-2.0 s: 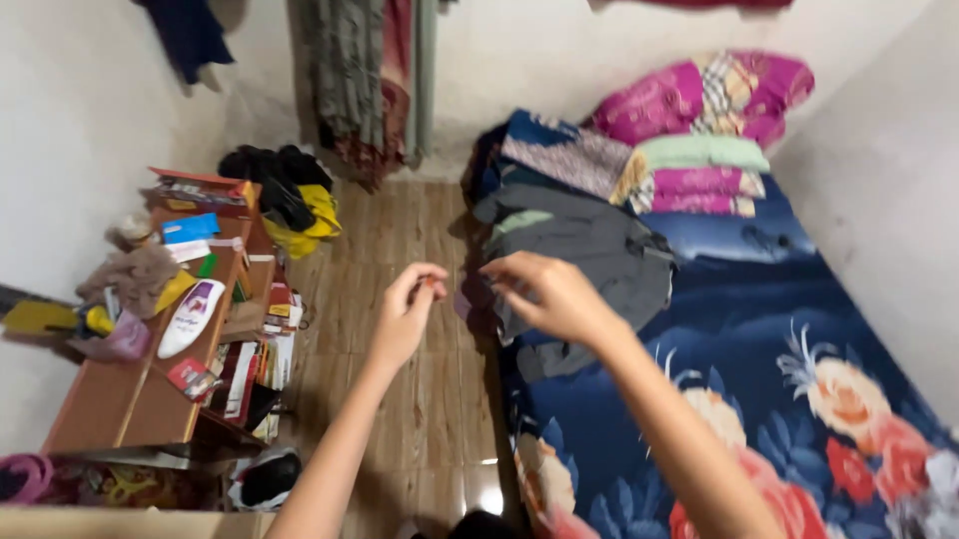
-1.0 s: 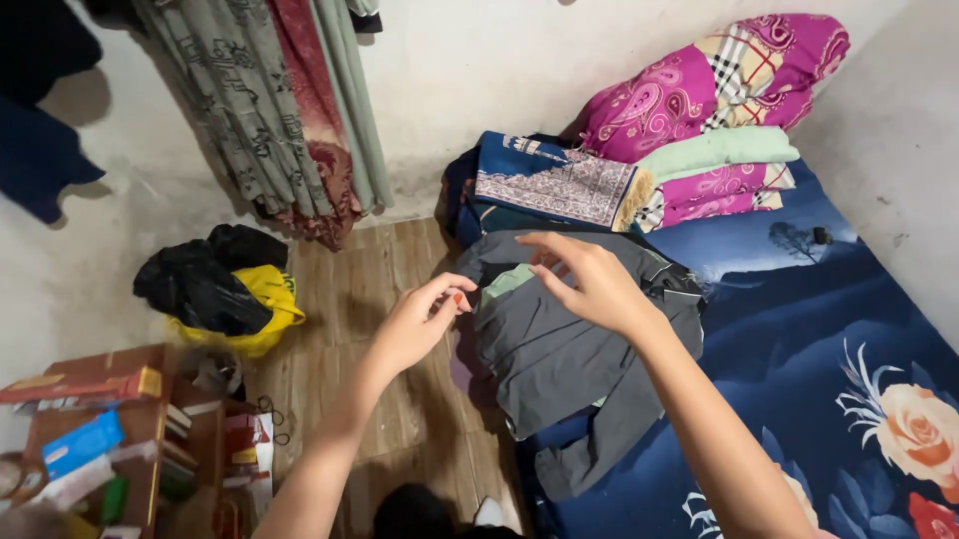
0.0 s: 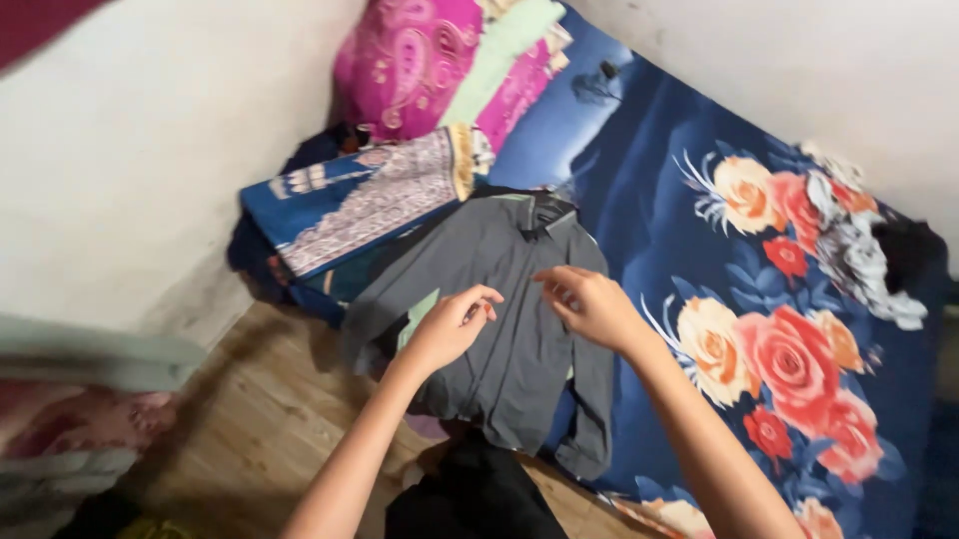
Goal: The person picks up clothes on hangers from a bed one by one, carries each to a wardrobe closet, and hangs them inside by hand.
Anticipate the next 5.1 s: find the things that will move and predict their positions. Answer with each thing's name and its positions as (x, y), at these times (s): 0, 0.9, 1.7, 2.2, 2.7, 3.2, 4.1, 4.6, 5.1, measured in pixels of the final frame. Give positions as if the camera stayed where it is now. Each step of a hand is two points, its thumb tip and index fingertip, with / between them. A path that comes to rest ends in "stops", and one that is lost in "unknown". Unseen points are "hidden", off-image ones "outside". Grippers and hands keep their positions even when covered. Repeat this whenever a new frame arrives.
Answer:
dark gray collared shirt on hanger: (502, 322) (502, 322) (513, 299) (508, 313) (510, 337) (550, 301) (530, 319) (572, 363) (622, 435)
left hand: (486, 308)/(497, 299) (474, 302)/(478, 298) (494, 214)/(495, 201) (501, 225)/(493, 221) (503, 248)/(494, 247) (529, 206)/(515, 209) (473, 178)/(468, 165) (577, 199)/(582, 178) (714, 257)/(710, 254)
right hand: (549, 293)/(537, 275) (542, 319)/(542, 304) (571, 241)/(588, 223) (574, 256)/(583, 253) (584, 282)/(591, 281) (646, 262)/(659, 274) (701, 306)/(724, 308) (796, 397)/(820, 414) (909, 524)/outside

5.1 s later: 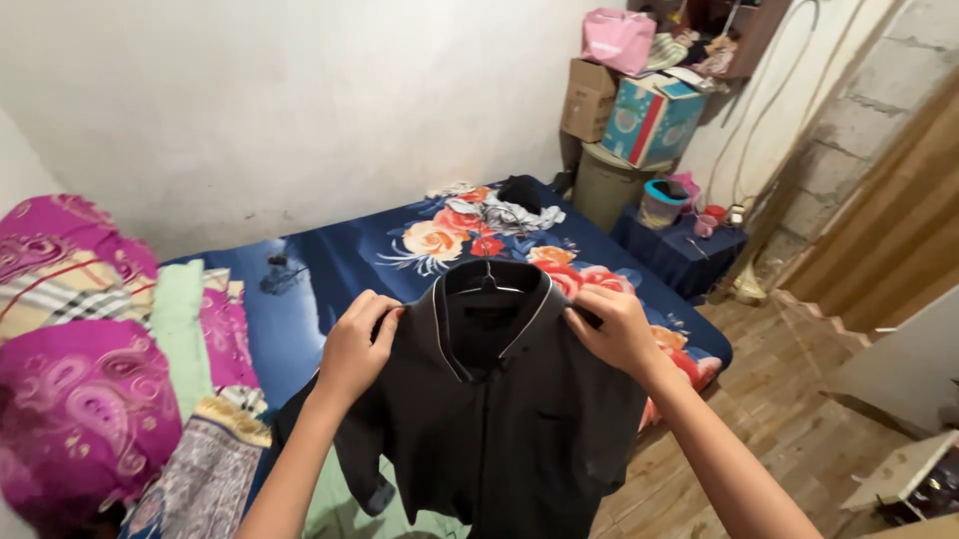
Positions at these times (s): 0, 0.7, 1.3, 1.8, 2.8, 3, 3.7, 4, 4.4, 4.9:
dark gray collared shirt on hanger: (482, 427) (681, 362) (793, 316) (846, 257) outside outside outside outside outside outside
left hand: (398, 311)/(398, 311) (631, 248)/(628, 244) (759, 223)/(756, 220) (847, 183)/(844, 178) outside outside outside outside outside outside
right hand: (567, 313)/(576, 307) (792, 305)/(784, 280) (884, 266)/(886, 254) outside outside outside outside outside outside outside

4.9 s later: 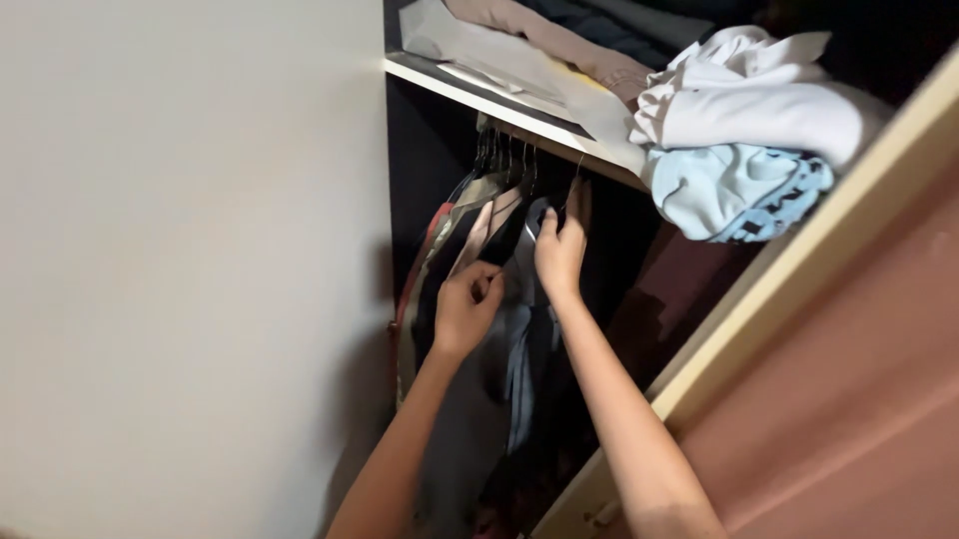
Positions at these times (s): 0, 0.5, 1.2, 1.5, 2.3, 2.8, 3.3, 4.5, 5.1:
dark gray collared shirt on hanger: (512, 367) (485, 336) (504, 344) (495, 331) (492, 340) (496, 325) (492, 322) (502, 335) hidden
left hand: (500, 277)/(498, 273) (491, 244)/(488, 245) (533, 230)/(529, 203) (512, 234)/(513, 203) (490, 211)/(491, 195) (495, 219)/(495, 196) (494, 219)/(498, 196) (791, 450)/(828, 466) outside
right hand: (552, 209)/(575, 178) (540, 203)/(548, 182) (558, 199)/(574, 177) (532, 200)/(551, 177) (514, 218)/(512, 205) (505, 205)/(524, 180) (508, 216)/(529, 186) outside/(814, 477) outside

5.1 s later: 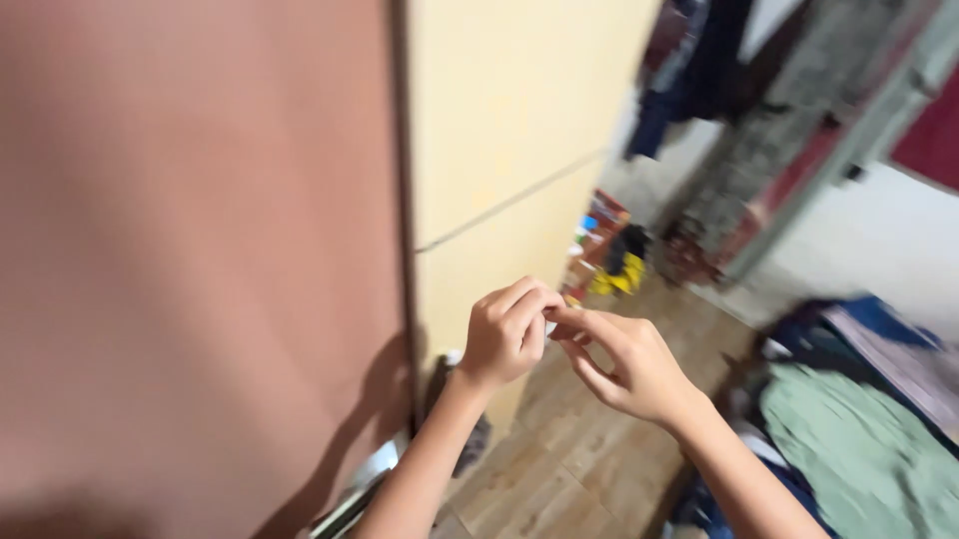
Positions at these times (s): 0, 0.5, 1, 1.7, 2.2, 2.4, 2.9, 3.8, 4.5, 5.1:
left hand: (536, 301)/(552, 302) (694, 273)/(708, 272) (714, 216)/(726, 220) (804, 208)/(810, 210) (839, 199)/(845, 201) (842, 183)/(847, 186) (929, 200)/(934, 204) outside (951, 361)/outside (821, 398)/(822, 407)
right hand: (576, 354)/(554, 312) (718, 318)/(705, 281) (723, 250)/(720, 222) (815, 231)/(810, 221) (851, 208)/(846, 203) (867, 197)/(865, 191) (936, 209)/(936, 208) outside outside (824, 439)/(846, 453)

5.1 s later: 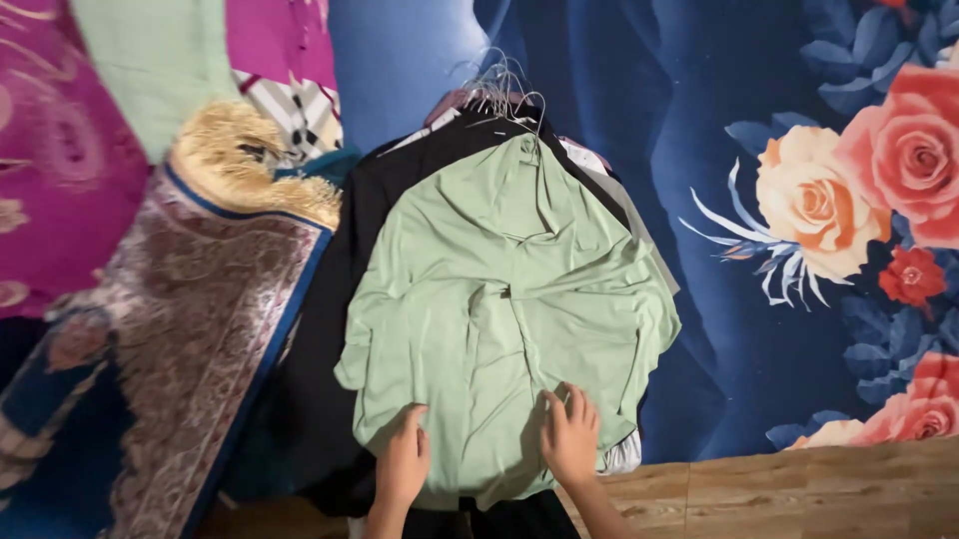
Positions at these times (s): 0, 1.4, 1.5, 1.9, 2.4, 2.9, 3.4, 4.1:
light green top on hanger: (509, 322) (497, 348) (497, 352) (503, 354) (527, 423) (553, 469) outside hidden
left hand: (424, 437)/(422, 414) (397, 265)/(394, 259) (397, 270)/(395, 267) (433, 278)/(424, 246) (553, 323)/(546, 310) (593, 367)/(579, 369) (711, 526)/(693, 501) unknown
right hand: (547, 423)/(549, 391) (562, 228)/(568, 224) (567, 232)/(571, 228) (575, 266)/(583, 260) (609, 320)/(615, 309) (701, 350)/(723, 309) (855, 415)/(888, 411) unknown

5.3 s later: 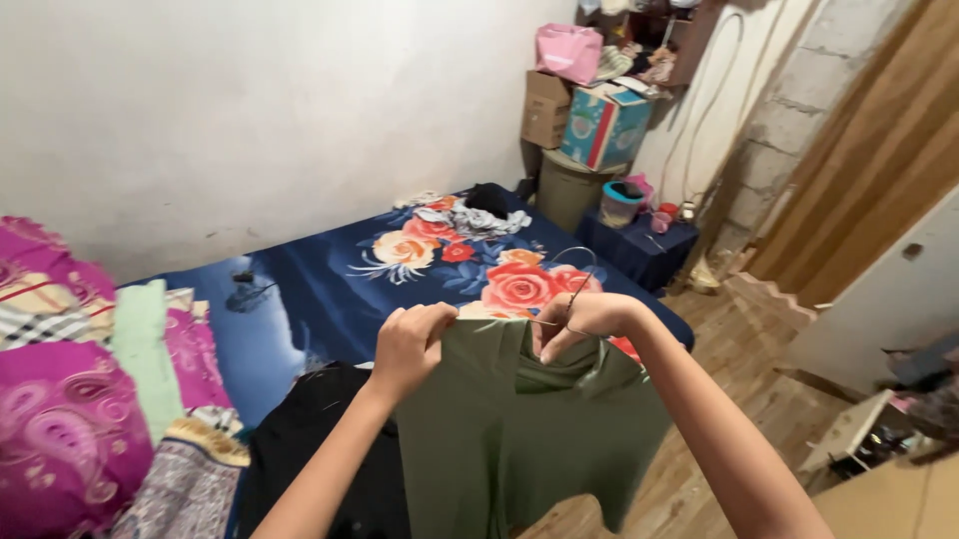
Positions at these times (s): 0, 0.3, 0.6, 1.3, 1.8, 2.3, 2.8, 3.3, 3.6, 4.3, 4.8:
light green top on hanger: (517, 434) (606, 404) (672, 394) (712, 306) (715, 252) (780, 250) (859, 240) (902, 221) (907, 203) outside outside
left hand: (440, 324)/(451, 317) (536, 308)/(549, 304) (615, 287)/(628, 280) (667, 229)/(671, 227) (700, 193)/(712, 179) (793, 182)/(794, 178) (884, 168)/(886, 164) (913, 164)/(913, 162) (928, 147)/(928, 146) outside outside
right hand: (544, 358)/(546, 355) (648, 260)/(646, 263) (710, 309)/(707, 312) (817, 266)/(824, 273) (814, 234)/(822, 240) (912, 241)/(919, 249) outside outside outside outside outside

